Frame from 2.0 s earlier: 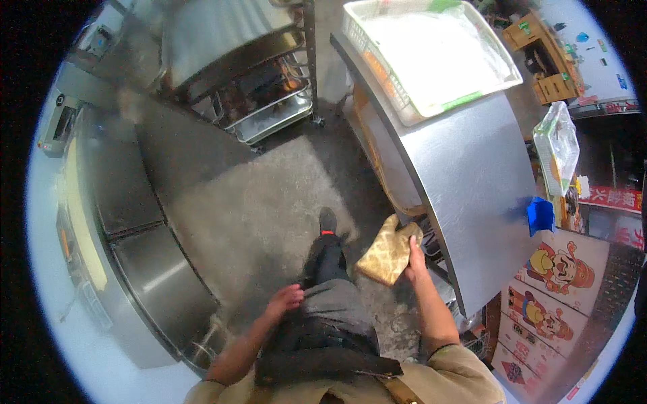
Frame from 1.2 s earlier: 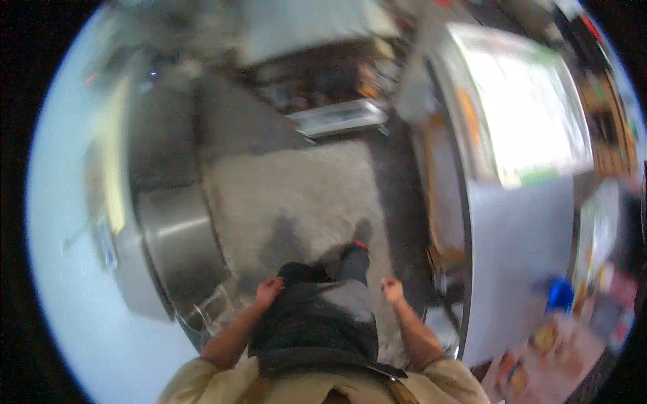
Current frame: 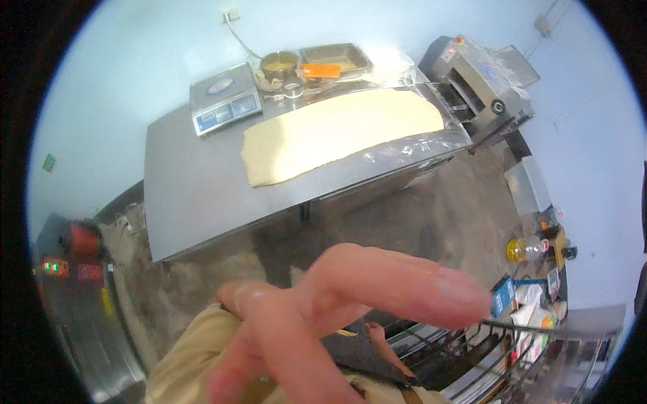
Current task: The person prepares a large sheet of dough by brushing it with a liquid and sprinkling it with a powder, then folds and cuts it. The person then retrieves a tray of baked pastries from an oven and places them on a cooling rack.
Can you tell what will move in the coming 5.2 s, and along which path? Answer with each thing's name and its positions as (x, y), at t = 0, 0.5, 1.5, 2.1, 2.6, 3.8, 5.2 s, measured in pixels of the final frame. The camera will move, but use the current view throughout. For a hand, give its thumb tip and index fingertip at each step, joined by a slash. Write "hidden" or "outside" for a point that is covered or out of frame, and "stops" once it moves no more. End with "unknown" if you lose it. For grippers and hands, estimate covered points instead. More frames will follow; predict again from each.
round metal bowl of brown powder: (280, 67) (280, 67) (276, 78) (305, 72) (339, 140) (298, 140) (277, 63)
left hand: outside (513, 27)/(494, 34) (273, 87)/(271, 91) (293, 91)/(284, 90) (330, 166)/(329, 166) (282, 161)/(272, 159) (266, 78)/(268, 82)
right hand: (365, 324)/(364, 322) (418, 224)/(418, 227) (389, 167)/(387, 168) (341, 78)/(341, 75) (359, 139)/(349, 133) (293, 172)/(283, 158) (274, 79)/(275, 80)

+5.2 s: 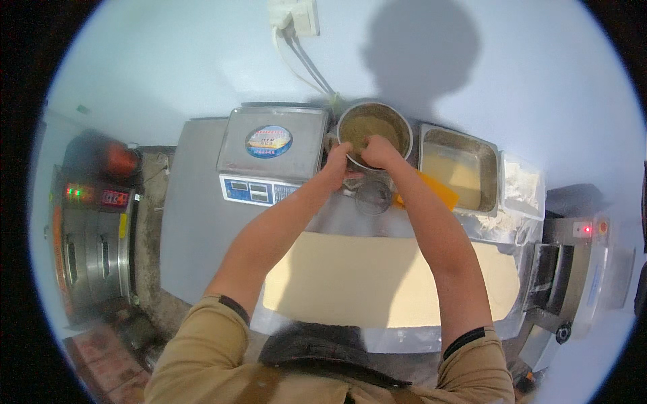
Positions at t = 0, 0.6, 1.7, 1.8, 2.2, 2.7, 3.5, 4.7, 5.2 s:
left hand: (350, 145)/(353, 144) (352, 156)/(346, 153) (287, 248)/(289, 226) (288, 247)/(290, 225) (284, 250)/(289, 226) (288, 249)/(286, 224) (374, 254)/(374, 229) (359, 269)/(353, 243) (281, 265)/(271, 242)
right hand: (361, 151)/(364, 149) (376, 148)/(382, 144) (409, 238)/(410, 231) (377, 250)/(378, 245) (355, 250)/(354, 244) (380, 253)/(380, 247) (450, 253)/(450, 250) (501, 276)/(500, 269) (420, 285)/(424, 277)

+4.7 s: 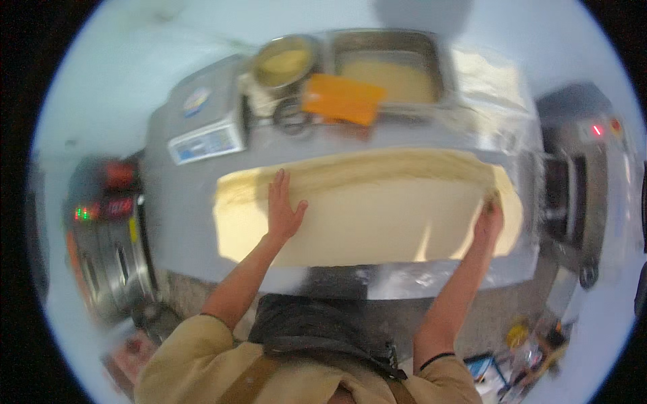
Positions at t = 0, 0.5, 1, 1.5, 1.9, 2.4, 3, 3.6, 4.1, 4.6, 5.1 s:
left hand: (303, 202)/(287, 173) (234, 214)/(222, 194) (242, 213)/(231, 191) (280, 240)/(279, 206) (260, 225)/(246, 196) (257, 230)/(237, 206) (237, 216)/(223, 193) (234, 225)/(225, 202) (267, 211)/(251, 183) (322, 207)/(305, 174) (409, 207)/(402, 168)
right hand: (495, 197)/(493, 190) (374, 211)/(382, 202) (298, 201)/(305, 192) (341, 213)/(348, 202) (306, 99)/(302, 82) (300, 70)/(305, 67) (354, 150)/(350, 142) (278, 195)/(285, 190) (371, 208)/(376, 200) (419, 195)/(425, 191) (491, 197)/(488, 193)

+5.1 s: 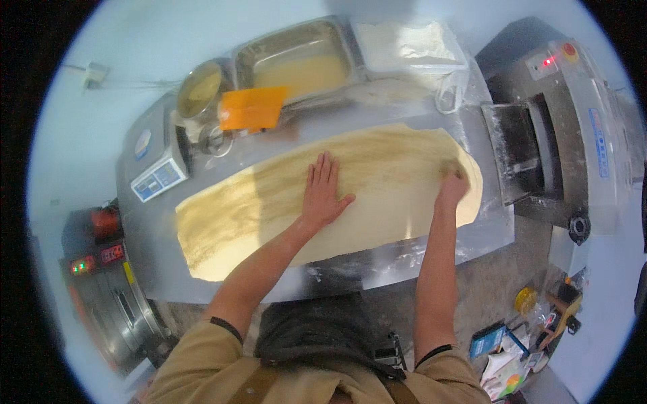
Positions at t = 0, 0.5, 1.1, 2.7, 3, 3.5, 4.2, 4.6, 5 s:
left hand: (351, 195)/(333, 158) (388, 182)/(378, 143) (368, 202)/(357, 165) (218, 258)/(195, 240) (220, 262)/(198, 241) (214, 262)/(192, 243) (207, 268)/(194, 249) (209, 270)/(195, 251) (221, 271)/(205, 250)
right hand: (442, 164)/(440, 161) (455, 148)/(454, 144) (463, 173)/(464, 170) (249, 90)/(256, 86) (235, 72)/(237, 65) (262, 129)/(258, 122) (279, 245)/(284, 235) (297, 250)/(304, 241) (284, 231)/(288, 230)

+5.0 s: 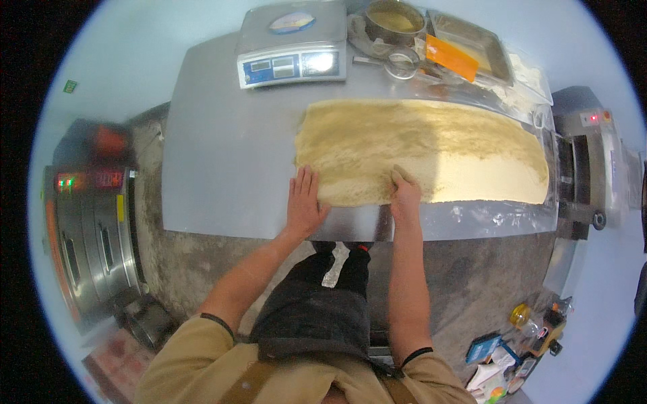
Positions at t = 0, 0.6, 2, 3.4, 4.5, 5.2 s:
left hand: (323, 202)/(313, 170) (351, 201)/(340, 164) (410, 165)/(393, 131) (408, 169)/(405, 138) (409, 205)/(407, 175) (482, 197)/(481, 167)
right hand: (422, 171)/(419, 173) (456, 168)/(456, 166) (447, 57)/(443, 49) (506, 180)/(503, 180) (476, 187)/(474, 183) (505, 160)/(501, 160)

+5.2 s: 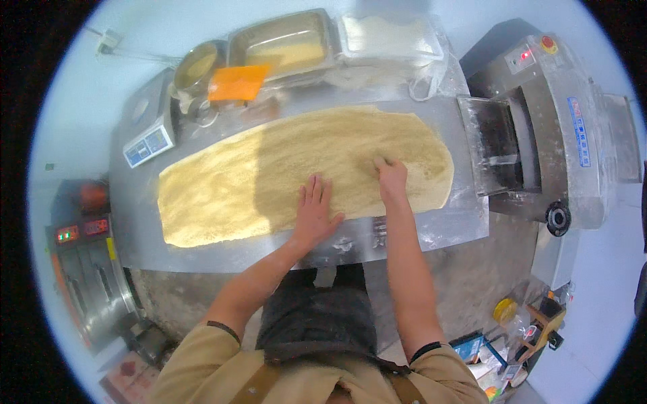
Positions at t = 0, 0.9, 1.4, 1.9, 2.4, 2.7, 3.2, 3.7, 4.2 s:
left hand: (338, 214)/(324, 180) (386, 237)/(395, 200) (329, 227)/(315, 192) (389, 239)/(395, 205) unknown
right hand: (378, 159)/(378, 159) (437, 196)/(438, 192) (393, 205)/(392, 203) (449, 153)/(448, 150) (462, 162)/(462, 153) (450, 160)/(450, 154) (242, 202)/(237, 184) (220, 72)/(226, 67) (226, 49)/(223, 53)

